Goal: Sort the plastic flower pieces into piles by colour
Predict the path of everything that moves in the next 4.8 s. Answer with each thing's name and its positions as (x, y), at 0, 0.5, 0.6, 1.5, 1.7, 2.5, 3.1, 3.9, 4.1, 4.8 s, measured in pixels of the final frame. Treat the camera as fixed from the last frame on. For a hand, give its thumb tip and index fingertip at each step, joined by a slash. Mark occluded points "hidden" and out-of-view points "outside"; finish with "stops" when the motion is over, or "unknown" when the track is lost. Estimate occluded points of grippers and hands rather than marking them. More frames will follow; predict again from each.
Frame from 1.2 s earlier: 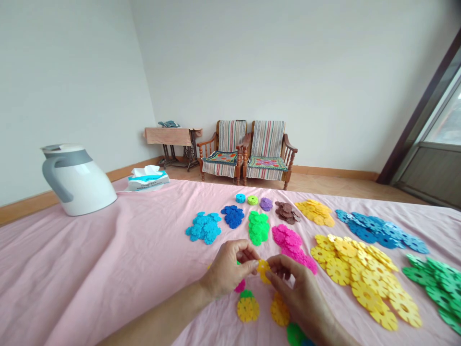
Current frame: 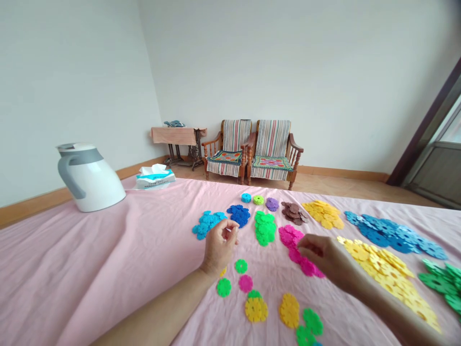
pink flower piece: (246, 283) (246, 283) (246, 283) (246, 283) (246, 283) (303, 239) hidden hidden hidden hidden
small yellow flower piece: (290, 305) (290, 309) (290, 309) (294, 289) (294, 289) (294, 289) (294, 288) (318, 227) (329, 213) hidden
right hand: (301, 250)/(303, 259) (303, 326)/(290, 311) (304, 326)/(292, 312) (290, 275)/(284, 278) (267, 281)/(260, 283) (304, 239)/(306, 239) (306, 298)/(295, 285) (313, 231)/(316, 234) (324, 217)/(325, 219) (312, 234)/(312, 239)

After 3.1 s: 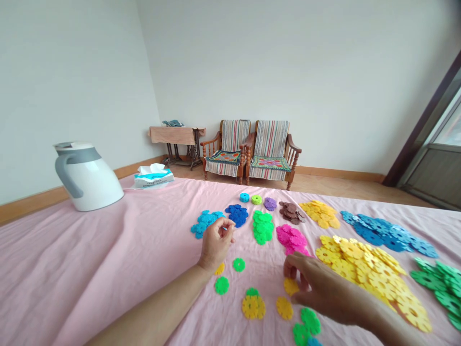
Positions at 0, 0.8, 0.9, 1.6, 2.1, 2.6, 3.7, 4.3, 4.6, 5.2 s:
small yellow flower piece: (291, 285) (315, 227) (326, 213) hidden hidden hidden hidden hidden hidden hidden
small green flower piece: (310, 320) (310, 320) (310, 320) (310, 320) (309, 316) (284, 272) (263, 239) hidden hidden hidden
small green flower piece: (301, 334) (301, 334) (301, 334) (301, 334) (301, 334) (301, 334) (301, 334) (293, 326) (271, 268) hidden
light blue flower piece: (314, 342) (314, 342) (314, 342) (314, 342) (314, 342) (314, 342) (314, 342) (301, 330) (276, 273) (220, 232)
left hand: (235, 226)/(235, 227) (235, 227)/(236, 228) (234, 226)/(236, 227) (235, 226)/(236, 227) (234, 226)/(235, 227) (247, 241)/(251, 243) (235, 227)/(238, 229) (234, 227)/(237, 228) (234, 225)/(236, 228) (200, 206)/(202, 209)
right hand: (302, 295)/(292, 283) (310, 230)/(312, 233) (320, 216)/(322, 218) (309, 233)/(308, 237) (326, 330)/(309, 311) (293, 274)/(293, 273) (281, 264)/(281, 265) (318, 342)/(304, 324) (283, 280)/(281, 278) (224, 229)/(226, 229)

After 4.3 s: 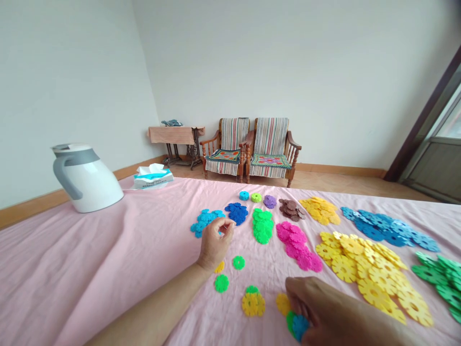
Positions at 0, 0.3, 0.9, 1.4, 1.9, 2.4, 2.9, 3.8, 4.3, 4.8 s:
small yellow flower piece: (284, 304) (284, 304) (284, 304) (284, 304) (284, 304) (284, 304) (284, 304) (277, 266) (299, 230) hidden
small green flower piece: (292, 323) (270, 266) hidden hidden (267, 266) stops
light blue flower piece: (300, 327) (275, 271) (219, 231) hidden hidden hidden hidden hidden hidden hidden
small yellow flower piece: (250, 304) (250, 304) (250, 304) (250, 304) (249, 302) (259, 303) (276, 256) (284, 265) (311, 228) hidden
small yellow flower piece: (258, 305) (258, 305) (258, 305) (258, 305) (258, 305) (249, 311) (260, 308) stops
left hand: (233, 225)/(236, 227) (233, 224)/(235, 226) (199, 205)/(201, 207) (210, 209)/(211, 212) stops
right hand: (318, 338)/(304, 321) (283, 277)/(281, 275) (223, 227)/(225, 227) (257, 263)/(253, 268) (263, 316)/(248, 303) (263, 314)/(255, 310) (283, 264)/(284, 267) (282, 272)/(282, 267) (305, 231)/(304, 234) unknown

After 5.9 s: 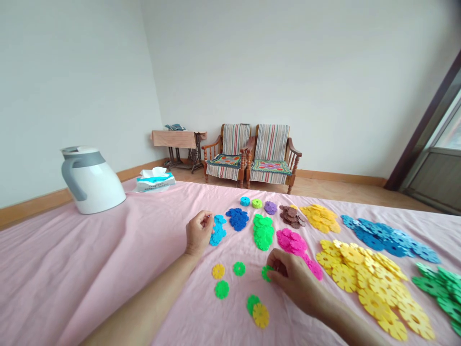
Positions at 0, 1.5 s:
small green flower piece: (267, 274) (263, 243)
right hand: (273, 271)/(272, 272) (295, 208)/(292, 205)

